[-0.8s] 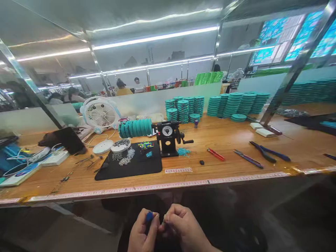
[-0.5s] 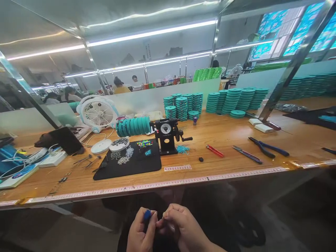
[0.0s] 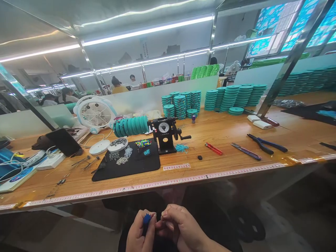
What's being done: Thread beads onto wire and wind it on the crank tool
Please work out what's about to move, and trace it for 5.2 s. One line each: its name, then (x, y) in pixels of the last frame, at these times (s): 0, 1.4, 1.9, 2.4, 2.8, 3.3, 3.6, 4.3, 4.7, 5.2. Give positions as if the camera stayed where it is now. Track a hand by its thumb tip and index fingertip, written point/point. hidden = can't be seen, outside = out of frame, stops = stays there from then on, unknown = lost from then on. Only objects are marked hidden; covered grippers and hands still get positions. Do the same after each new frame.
small blue-headed needle tool: (146, 220) (154, 209) (154, 218) (151, 216) (149, 214) (147, 212) (145, 212) (153, 218) (154, 220) (153, 221)
thin wire with small beads: (159, 221) (162, 223) (162, 227) (163, 230) (162, 226) (161, 222) (162, 219) (161, 223) (162, 228) (163, 224)
left hand: (155, 217)/(156, 225) (158, 222)/(160, 220) (160, 224)/(156, 233) unknown
right hand: (163, 213)/(169, 220) (167, 224)/(168, 232) (166, 244)/(175, 246) (168, 237)/(174, 243) (167, 229)/(170, 239) (167, 222)/(170, 234) (171, 214)/(175, 225) (164, 222)/(166, 232) (163, 228)/(166, 235) (163, 222)/(169, 230)

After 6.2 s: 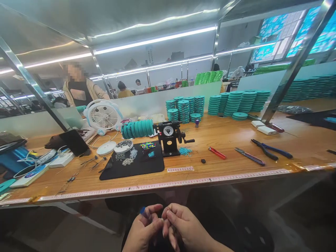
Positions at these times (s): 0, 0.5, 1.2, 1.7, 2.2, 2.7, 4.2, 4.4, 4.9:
small blue-headed needle tool: (143, 211) (137, 209) (144, 211) (133, 205) (145, 205) (151, 208) stops
thin wire with small beads: (164, 219) (162, 214) (165, 215) (161, 214) (166, 215) (165, 213) stops
left hand: (161, 218)/(162, 209) (157, 203)/(156, 211) (163, 207)/(163, 218) (154, 201)/(150, 210) (165, 218)/(159, 212) (164, 212)/(163, 221) stops
right hand: (165, 209)/(163, 218) (166, 217)/(167, 226) (166, 214)/(165, 225) (166, 220)/(167, 225) (167, 211)/(171, 219) (166, 206)/(168, 216) (163, 209)/(163, 213) (163, 208)/(163, 212) (163, 209)/(165, 215)

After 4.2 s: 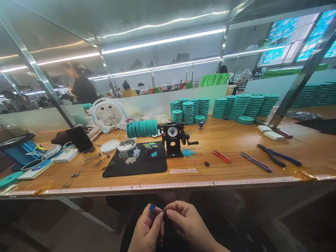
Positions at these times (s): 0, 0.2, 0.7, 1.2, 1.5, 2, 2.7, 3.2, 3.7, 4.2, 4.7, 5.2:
small blue-headed needle tool: (152, 209) (152, 208) (153, 209) (158, 212) (157, 215) (158, 217) (162, 213) (151, 202) (151, 204) (153, 208) (158, 210) (157, 211)
thin wire with small beads: (165, 211) (165, 211) (165, 212) (167, 214) (167, 215) (167, 220) (170, 230) (166, 213) (165, 211) (165, 210) (167, 212) (166, 213)
left hand: (165, 212)/(163, 220) (164, 212)/(163, 220) (165, 212)/(164, 221) (169, 215)/(163, 224) (168, 215)/(167, 222) (166, 218)/(165, 228) (169, 224)/(173, 225) (162, 207)/(164, 209) (163, 208)/(163, 213) (164, 211)/(164, 219) (167, 213)/(165, 221) (165, 214)/(165, 223)
right hand: (166, 210)/(165, 213) (166, 208)/(165, 213) (166, 210)/(167, 215) (168, 212)/(170, 218) (170, 214)/(171, 221) (173, 224)/(172, 228) (164, 251)/(159, 251) (170, 213)/(171, 222) (170, 210)/(173, 219) (168, 207)/(172, 220) (168, 207)/(170, 219) (168, 212)/(169, 223)

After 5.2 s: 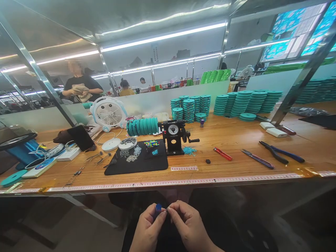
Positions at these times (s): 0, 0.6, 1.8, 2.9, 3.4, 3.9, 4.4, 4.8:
small blue-headed needle tool: (158, 208) (160, 204) (162, 213) (159, 214) (143, 204) (60, 161) (69, 161) (78, 161)
thin wire with small beads: (167, 209) (167, 219) (170, 230) (170, 233) (165, 222) (164, 219) (163, 216) (165, 211)
left hand: (166, 210)/(166, 219) (166, 216)/(166, 219) (167, 225)/(162, 229) (167, 224)/(162, 231) (157, 214)/(154, 221) (70, 157)/(67, 163) (126, 184)/(127, 187) (162, 206)/(159, 216)
right hand: (169, 208)/(170, 220) (169, 220)/(171, 229) (171, 238)/(176, 243) (173, 240)/(179, 246) (174, 229)/(183, 240) unknown

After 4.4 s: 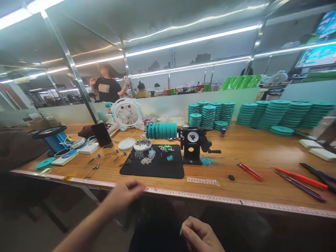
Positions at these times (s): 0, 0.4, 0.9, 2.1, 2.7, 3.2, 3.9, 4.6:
small blue-headed needle tool: (96, 155) (104, 156) stops
thin wire with small beads: (181, 230) (184, 224) (184, 228) (183, 229) (183, 234) (186, 226) (192, 228) (192, 226)
left hand: (144, 186)/(143, 189) (181, 218)/(176, 228) (180, 212)/(177, 218) (182, 220)/(175, 234) (182, 214)/(178, 226) (185, 226)/(181, 234) (192, 237)/(188, 239) (191, 234)/(187, 237)
right hand: (183, 226)/(185, 239) (190, 225)/(188, 242) (185, 237)/(193, 250) (184, 231)/(186, 242) (181, 247)/outside (189, 221)/(184, 230) (193, 217)/(199, 230) (193, 217)/(200, 231)

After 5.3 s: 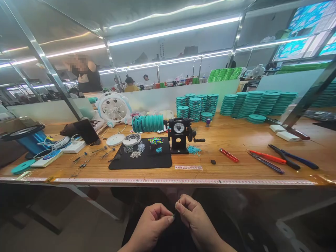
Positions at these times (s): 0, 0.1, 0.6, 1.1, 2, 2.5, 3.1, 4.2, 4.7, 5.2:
thin wire with small beads: (175, 211) (175, 211) (175, 209) (174, 211) (171, 219) stops
left hand: (176, 216)/(170, 220) (176, 216)/(169, 220) (173, 212)/(170, 218) (171, 214)/(168, 218) (168, 218)/(168, 225) (171, 217)/(168, 223) (173, 215)/(168, 221) (171, 217)/(165, 224) (170, 214)/(166, 222) (168, 214)/(166, 223)
right hand: (176, 201)/(183, 212) (175, 201)/(183, 212) (177, 200)/(181, 210) (177, 204)/(175, 209) (174, 219)/(174, 227) (173, 219)/(175, 227) (173, 218)/(175, 227) (173, 221)/(176, 230) (174, 217)/(172, 224) (174, 220)/(175, 229)

